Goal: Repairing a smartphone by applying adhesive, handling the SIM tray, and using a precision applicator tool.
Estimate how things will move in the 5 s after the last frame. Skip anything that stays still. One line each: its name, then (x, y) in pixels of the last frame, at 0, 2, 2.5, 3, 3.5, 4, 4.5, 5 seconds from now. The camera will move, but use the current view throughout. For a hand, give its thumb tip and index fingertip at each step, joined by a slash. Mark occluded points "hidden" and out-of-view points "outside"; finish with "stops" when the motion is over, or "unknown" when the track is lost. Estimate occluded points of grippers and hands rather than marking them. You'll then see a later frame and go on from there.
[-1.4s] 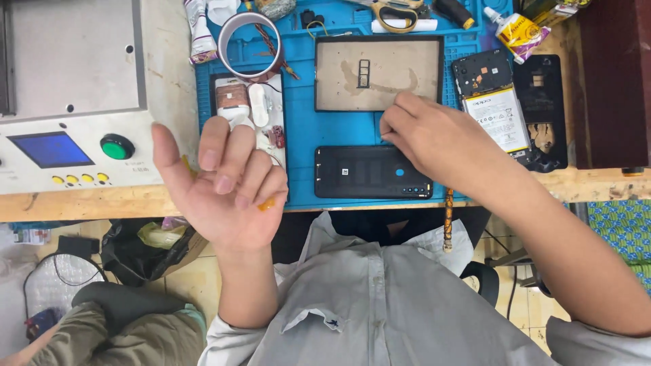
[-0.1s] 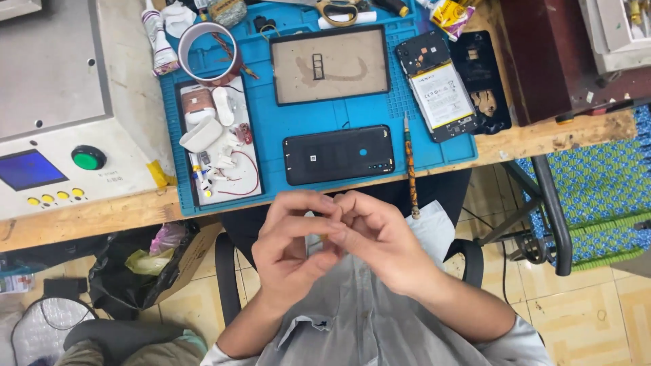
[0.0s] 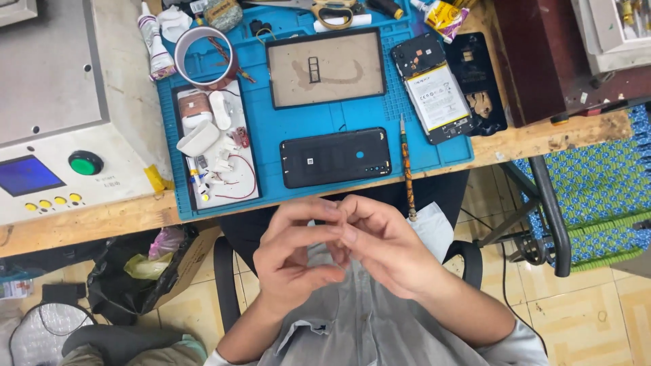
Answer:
orange patterned precision screwdriver: (407, 171) (407, 171) (407, 171) (407, 171) (407, 171) (406, 162) outside outside
tiny thin dark phone part: (343, 127) (335, 127) (340, 121) (347, 113) (353, 171) (347, 169) (320, 184) hidden
left hand: (337, 268)/(339, 233) (14, 300)/(17, 321) (122, 289)/(96, 283) (189, 269)/(176, 237) (353, 187)/(354, 175) (338, 176)/(333, 173) (301, 180)/(297, 180) (227, 88)/(232, 63)
right hand: (342, 227)/(337, 232) (341, 124)/(341, 122) (356, 122)/(356, 120) (349, 120)/(354, 112) (362, 184)/(374, 175) (407, 181)/(410, 158) outside outside

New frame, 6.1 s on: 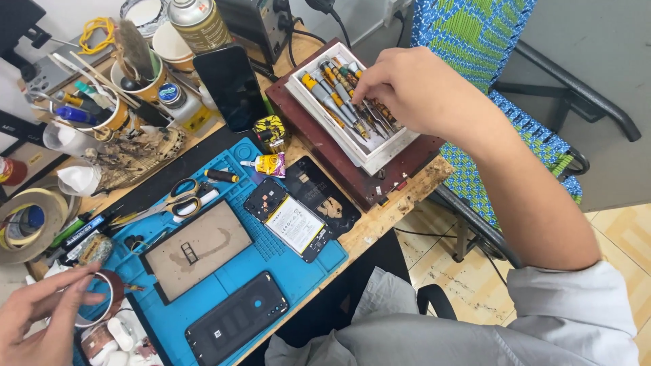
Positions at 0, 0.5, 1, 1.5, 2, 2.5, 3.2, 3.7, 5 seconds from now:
left hand: (84, 279)/(99, 259) (94, 277)/(110, 257) (105, 275)/(115, 256) (108, 276)/(115, 259) (107, 281)/(118, 260) (127, 291)/(135, 277) (140, 295)/(144, 283) (133, 297)/(140, 290) (123, 310)/(129, 301)
right hand: (371, 85)/(358, 103) (389, 81)/(372, 91) (349, 112)/(382, 115) (366, 97)/(381, 97) (375, 94)/(374, 93) (392, 114)/(379, 120) (385, 134)/(394, 140) (390, 135)/(378, 157) (351, 120)/(360, 116)

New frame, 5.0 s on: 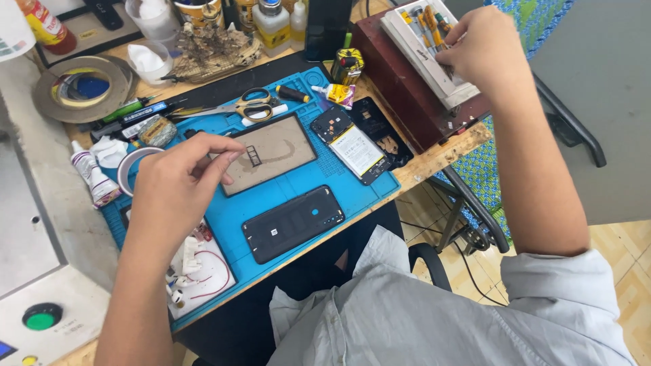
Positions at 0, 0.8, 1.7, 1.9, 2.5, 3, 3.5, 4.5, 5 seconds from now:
scalpel with yellow-taped handle: hidden (460, 36) (311, 59) (246, 69) (290, 85) (296, 86) (300, 95) (323, 97) (311, 98)
tiny thin dark phone part: hidden hidden hidden hidden (254, 146) (256, 143) (258, 151) (241, 149) (240, 151)
left hand: (231, 157)/(240, 148) (229, 155)/(231, 147) (222, 148)/(197, 117) (229, 156)/(183, 114) (253, 161)/(217, 135) (253, 153)/(239, 132) (252, 158)/(240, 138) (241, 168)/(230, 150) (237, 168)/(228, 154)
right hand: (437, 56)/(446, 53) (462, 30)/(461, 33) unknown

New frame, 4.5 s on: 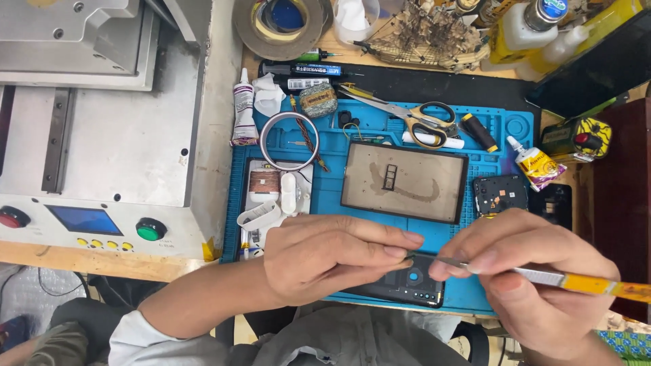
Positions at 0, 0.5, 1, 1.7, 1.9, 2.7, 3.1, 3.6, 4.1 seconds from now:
scalpel with yellow-taped handle: (575, 283) (561, 283) (556, 277) (553, 278) (553, 280) (543, 282) (538, 285) (535, 264) (531, 240)
tiny thin dark phone part: (409, 257) (406, 257) (405, 255) (405, 253) (405, 252) (405, 247) stops
left hand: (393, 275)/(397, 252) (389, 271)/(391, 255) (389, 270)/(392, 254) (389, 269)/(394, 250) (384, 270)/(394, 247) (387, 265)/(394, 242) (379, 266)/(395, 241) (369, 260)/(392, 241) (388, 255)/(396, 237)
right hand: (496, 279)/(476, 260) (501, 283)/(456, 269) (498, 272)/(453, 259) (496, 272)/(451, 258) (493, 276)/(449, 253) (480, 275)/(442, 258) (475, 271)/(439, 253) (475, 258)/(442, 245) (482, 243)/(443, 237)

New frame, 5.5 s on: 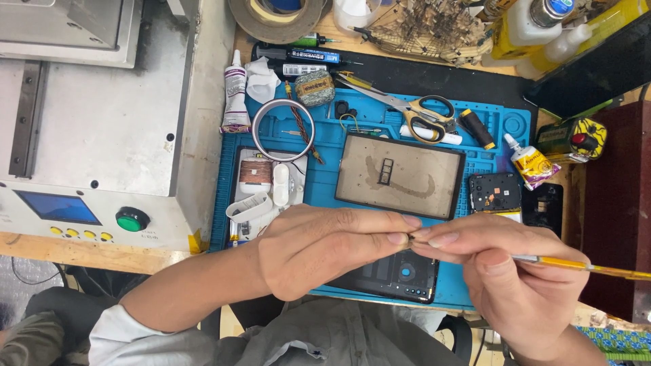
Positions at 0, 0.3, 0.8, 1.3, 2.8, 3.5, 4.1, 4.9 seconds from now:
scalpel with yellow-taped handle: (544, 260) (544, 254) (541, 257) (534, 235) (557, 290) (547, 303) (541, 307) (546, 305)
left hand: (373, 254)/(402, 237) (379, 251)/(404, 235) (376, 248)/(401, 232) (392, 246)/(398, 227) stops
right hand: (491, 253)/(447, 236) (497, 251)/(448, 236) (488, 251)/(447, 233) (483, 237)/(446, 227) (486, 271)/(452, 254) (478, 294)/(446, 262) (470, 295)/(443, 261) (476, 294)/(443, 262)

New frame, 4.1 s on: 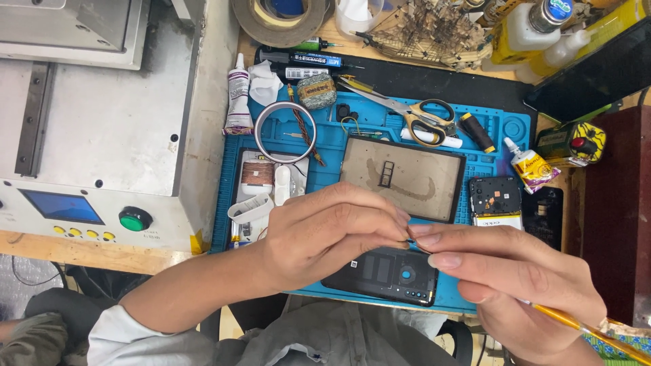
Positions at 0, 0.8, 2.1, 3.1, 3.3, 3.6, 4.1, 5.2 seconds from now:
scalpel with yellow-taped handle: (541, 308) (546, 305) (534, 305) (539, 291) (551, 291) (554, 280) (498, 283) outside
left hand: (397, 242)/(403, 227) (396, 247)/(402, 231) (397, 247)/(402, 232) (397, 249)/(404, 231) (393, 253)/(407, 238) (393, 249)/(409, 239) (396, 242)/(410, 232) unknown
right hand: (471, 296)/(444, 262) (476, 295)/(444, 263) (464, 300)/(439, 259) (475, 285)/(441, 257) (489, 280)/(451, 256) (485, 244)/(456, 220) (421, 236)/(432, 220) outside/(414, 357)

